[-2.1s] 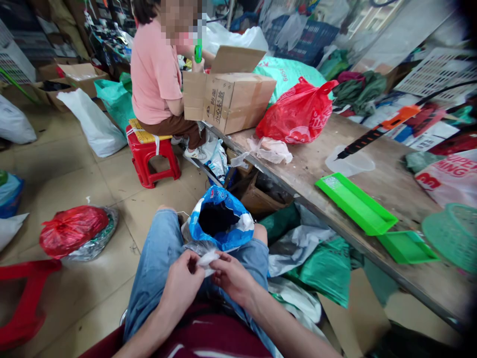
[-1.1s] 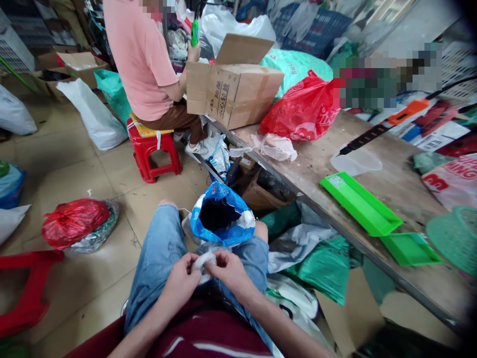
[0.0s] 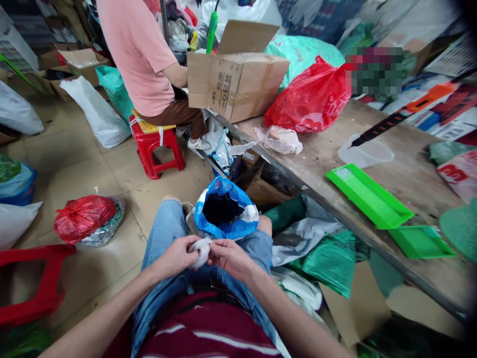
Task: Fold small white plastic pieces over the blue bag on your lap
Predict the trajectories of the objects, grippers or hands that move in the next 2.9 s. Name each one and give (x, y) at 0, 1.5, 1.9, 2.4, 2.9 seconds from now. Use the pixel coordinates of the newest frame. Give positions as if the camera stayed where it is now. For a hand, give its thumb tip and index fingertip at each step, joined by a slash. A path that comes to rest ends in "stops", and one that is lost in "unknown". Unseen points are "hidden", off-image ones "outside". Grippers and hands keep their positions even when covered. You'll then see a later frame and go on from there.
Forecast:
small translucent white plastic bag: (201, 252) (203, 257) (203, 255) (206, 264) (207, 270)
left hand: (199, 257)/(207, 250) (205, 262)/(208, 260) (209, 260)/(208, 257) (211, 265)/(210, 262) (209, 275)/(211, 269)
right hand: (209, 245)/(202, 249) (207, 258)/(204, 262) (207, 263)/(204, 259) (216, 256)/(219, 264) (213, 260)/(205, 264)

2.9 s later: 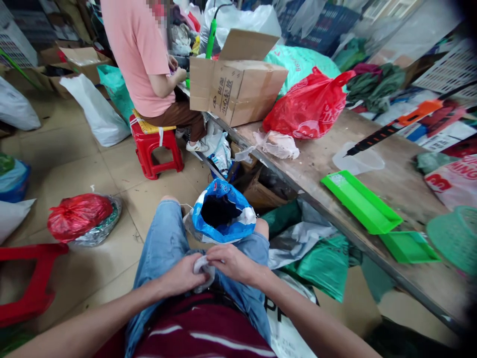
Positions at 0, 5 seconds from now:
small translucent white plastic bag: (204, 271) (205, 262)
left hand: (206, 276)/(208, 270) (210, 261)/(207, 254)
right hand: (210, 261)/(203, 265) (215, 260)/(204, 250)

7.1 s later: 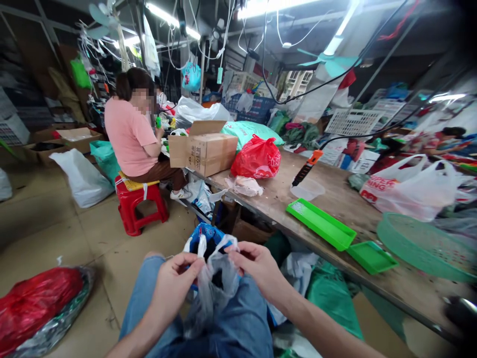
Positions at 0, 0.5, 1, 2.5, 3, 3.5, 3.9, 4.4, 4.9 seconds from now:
small translucent white plastic bag: (212, 283) (210, 275) (213, 296) (214, 299) (216, 306) (214, 302) (212, 286) (203, 275) (210, 256)
right hand: (229, 253)/(226, 254) (232, 269)/(220, 254) (207, 258)/(205, 260) (213, 294)/(210, 281) (217, 284)/(216, 279) (215, 285)/(203, 286) (216, 266)/(209, 269) (229, 256)/(217, 251) (247, 246)/(241, 247)

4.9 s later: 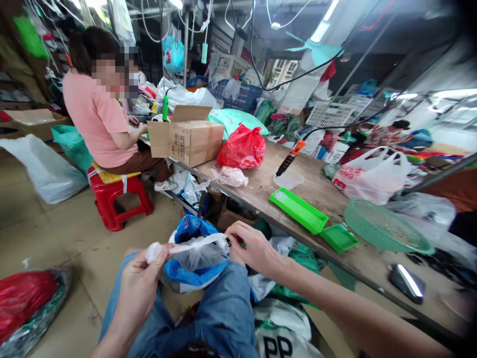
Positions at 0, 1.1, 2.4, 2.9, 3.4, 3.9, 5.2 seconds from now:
small translucent white plastic bag: (194, 252) (187, 297) (184, 318) (187, 326) (190, 320) (195, 321) (187, 312)
left hand: (170, 250)/(173, 248) (193, 273)/(188, 290) (198, 300)/(190, 306) (197, 310)/(188, 312) (197, 308)/(190, 310) (191, 303)/(194, 305) (184, 292)/(186, 289)
right hand: (232, 238)/(226, 240) (198, 256)/(192, 259) (197, 334)/(188, 343) (200, 307)/(195, 300) (194, 309)/(194, 309) (195, 310)/(198, 310) (187, 293)/(189, 291)

